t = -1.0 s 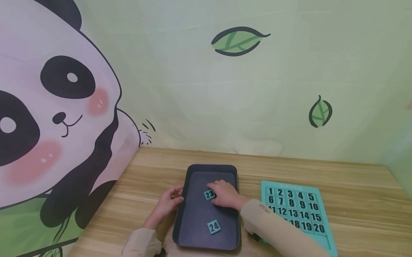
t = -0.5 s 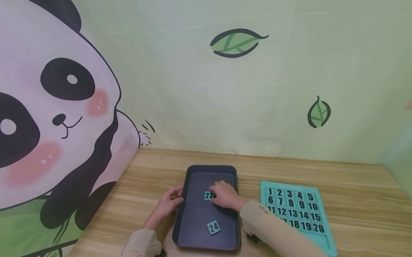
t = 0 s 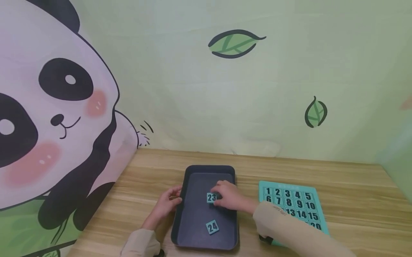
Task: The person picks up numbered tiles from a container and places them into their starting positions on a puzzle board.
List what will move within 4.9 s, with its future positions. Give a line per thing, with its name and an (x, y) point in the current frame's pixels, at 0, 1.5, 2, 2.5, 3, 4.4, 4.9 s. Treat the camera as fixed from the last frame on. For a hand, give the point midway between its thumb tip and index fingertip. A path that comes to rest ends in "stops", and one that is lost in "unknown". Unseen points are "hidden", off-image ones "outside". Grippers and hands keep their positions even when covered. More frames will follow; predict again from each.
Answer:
teal number 23 tile: (212, 198) (282, 214) (295, 230) (294, 234) stops
right hand: (210, 192) (273, 208) (285, 222) (284, 228) (281, 223) (212, 217) (211, 220)

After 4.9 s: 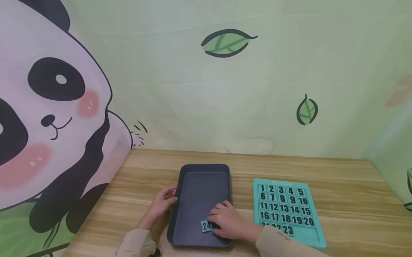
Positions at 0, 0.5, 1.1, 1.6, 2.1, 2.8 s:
teal number 24 tile: (207, 226) (207, 226) (224, 218) (249, 214) (277, 215) (300, 227)
right hand: (207, 218) (206, 217) (222, 211) (245, 207) (271, 209) (291, 219)

